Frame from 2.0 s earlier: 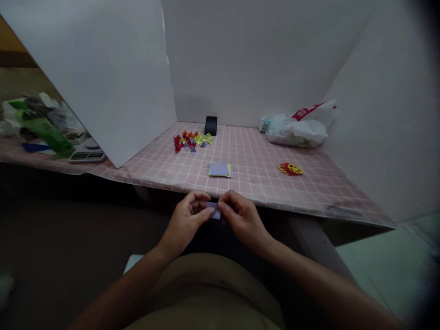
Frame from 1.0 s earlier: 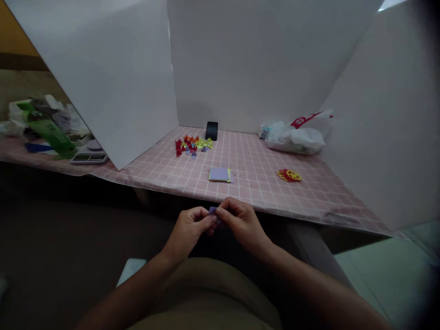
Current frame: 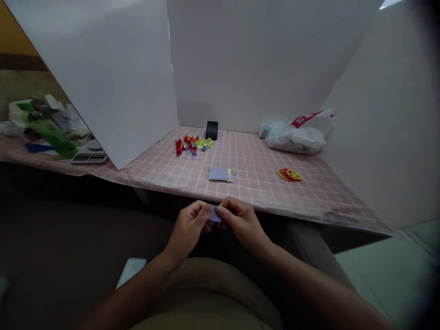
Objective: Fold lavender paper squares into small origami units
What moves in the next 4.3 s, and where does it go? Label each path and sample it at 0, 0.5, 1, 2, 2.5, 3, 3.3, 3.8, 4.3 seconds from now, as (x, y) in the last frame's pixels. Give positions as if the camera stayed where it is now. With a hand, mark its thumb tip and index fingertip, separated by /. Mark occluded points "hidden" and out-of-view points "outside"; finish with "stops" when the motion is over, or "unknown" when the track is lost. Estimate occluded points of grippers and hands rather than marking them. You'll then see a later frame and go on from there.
small folded lavender paper: (214, 214) (213, 211) (213, 208) (212, 211) (216, 204) (218, 196) (222, 184) (225, 158) (228, 144)
left hand: (214, 205)/(213, 219) (223, 216)/(219, 224) (211, 206)/(208, 215) (210, 210)/(206, 222) (214, 199)/(209, 207) (219, 190)/(216, 199) (224, 179)/(221, 187) (227, 154)/(223, 162) (229, 139)/(225, 148)
right hand: (216, 208)/(219, 218) (217, 206)/(221, 218) (210, 211)/(215, 218) (215, 209)/(217, 221) (212, 209)/(215, 217) (220, 196)/(224, 209) (223, 182)/(224, 190) (224, 156)/(227, 165) (229, 141)/(231, 152)

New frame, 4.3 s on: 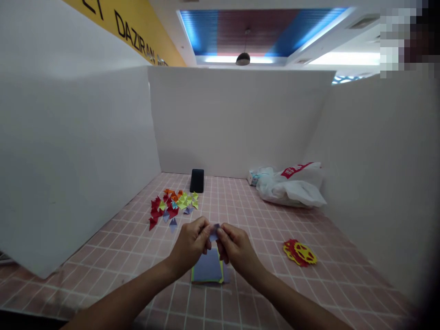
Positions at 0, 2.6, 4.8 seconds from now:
small folded lavender paper: (214, 232) (236, 225) (235, 226)
right hand: (215, 228)/(219, 245) (237, 218)/(239, 233) (236, 219)/(239, 234)

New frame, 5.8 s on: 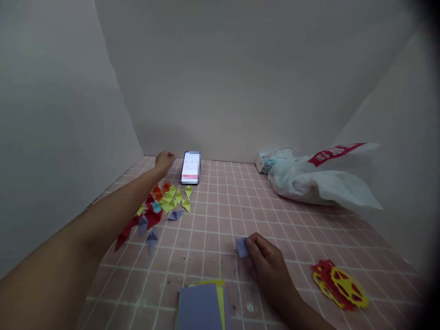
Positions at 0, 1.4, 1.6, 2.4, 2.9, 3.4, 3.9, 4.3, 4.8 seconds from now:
small folded lavender paper: (243, 247) (227, 263) (220, 258) (212, 254) (211, 253) (215, 261) (216, 262) (211, 255) (210, 256)
left hand: (177, 158)/(177, 159) (225, 268)/(218, 280) (218, 259)/(214, 272) (213, 258)/(208, 268) (214, 261)/(210, 266) (216, 269)/(210, 275) (214, 268)/(204, 278) (214, 265)/(208, 273) (213, 263)/(208, 269)
right hand: (244, 238)/(248, 257) (227, 265)/(229, 271) (219, 257)/(225, 268) (213, 257)/(215, 265) (214, 255)/(215, 262) (216, 256)/(220, 266) (219, 255)/(220, 268) (216, 256)/(216, 264) (213, 261)/(216, 271)

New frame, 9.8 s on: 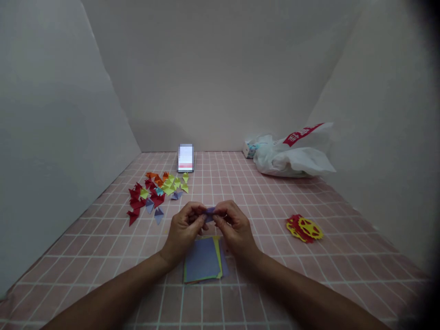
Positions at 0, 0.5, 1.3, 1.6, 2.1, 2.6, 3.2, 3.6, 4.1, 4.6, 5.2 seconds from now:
small folded lavender paper: (210, 214) (209, 213) (211, 219) (209, 224) (210, 226) (210, 222) stops
left hand: (208, 216)/(204, 212) (206, 217)/(206, 215) (207, 216)/(205, 214) (208, 220)/(206, 222) (207, 221)/(204, 219) (208, 215)/(208, 219) (207, 215)/(206, 220) (206, 215)/(206, 220) (209, 213)/(206, 220) (210, 214)/(209, 220) (208, 216)/(207, 217)

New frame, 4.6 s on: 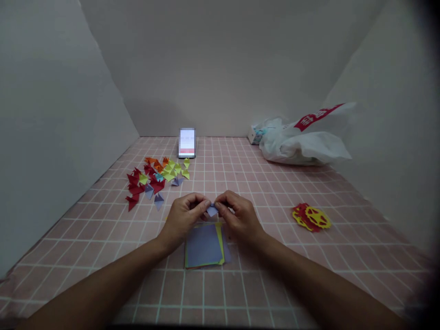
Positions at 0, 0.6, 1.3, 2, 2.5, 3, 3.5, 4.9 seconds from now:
right hand: (217, 204)/(216, 210) (215, 204)/(217, 209) (214, 206)/(216, 210) (211, 211)/(214, 211) (211, 208)/(214, 212) (211, 209)/(216, 212) (210, 210)/(215, 214) (214, 208)/(218, 215)

